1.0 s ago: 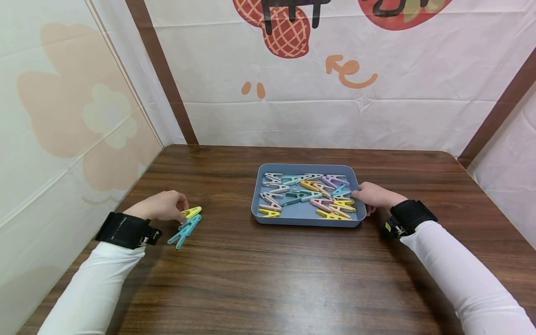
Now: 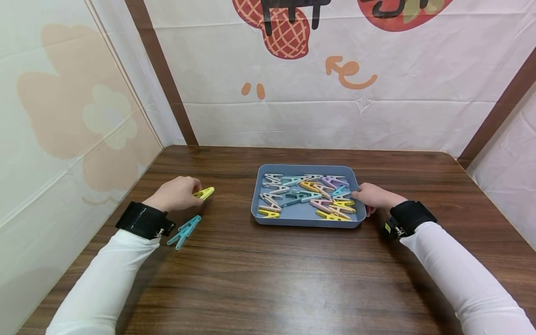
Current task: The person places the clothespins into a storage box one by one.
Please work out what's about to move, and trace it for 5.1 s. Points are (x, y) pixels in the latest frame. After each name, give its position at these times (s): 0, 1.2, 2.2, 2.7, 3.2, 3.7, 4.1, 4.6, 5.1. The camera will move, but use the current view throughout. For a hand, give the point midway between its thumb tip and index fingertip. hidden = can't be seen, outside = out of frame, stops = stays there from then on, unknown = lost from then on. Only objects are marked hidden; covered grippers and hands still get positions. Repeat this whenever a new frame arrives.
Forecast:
yellow clothespin: (204, 194) (295, 204) (292, 213) stops
left hand: (191, 197) (279, 207) (277, 214) (275, 214) (271, 207) (236, 202) (207, 210) (183, 225) (177, 232)

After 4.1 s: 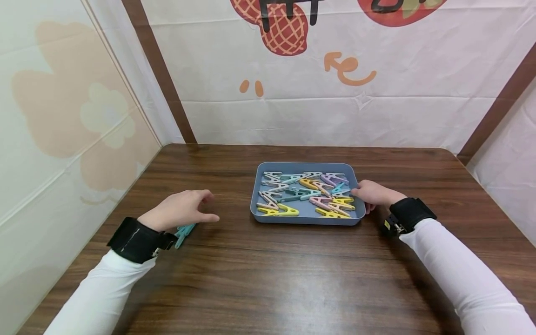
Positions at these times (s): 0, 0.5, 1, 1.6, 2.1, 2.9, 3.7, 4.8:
turquoise clothespin: hidden (192, 222) (191, 222) (193, 220) (208, 200) (248, 189) (297, 198) (297, 204)
left hand: (206, 209) (182, 224) (176, 231) (176, 226) (189, 206) (229, 192) (277, 200) (279, 200)

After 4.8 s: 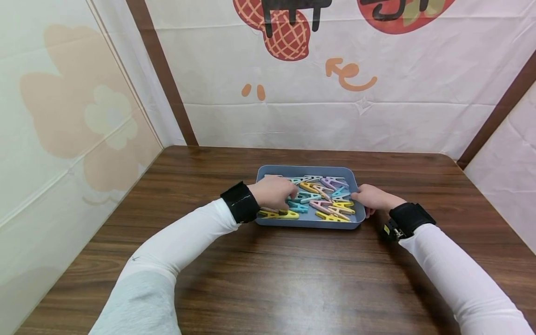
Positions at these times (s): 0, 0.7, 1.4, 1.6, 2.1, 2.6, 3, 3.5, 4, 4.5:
turquoise clothespin: (182, 236) (182, 236) (182, 236) (192, 221) (191, 222) (198, 212) (223, 198) (266, 187) (300, 204) hidden
left hand: (279, 203) (227, 193) (185, 218) (180, 224) (177, 228) (185, 217) (211, 202) (253, 192) (288, 208) unknown

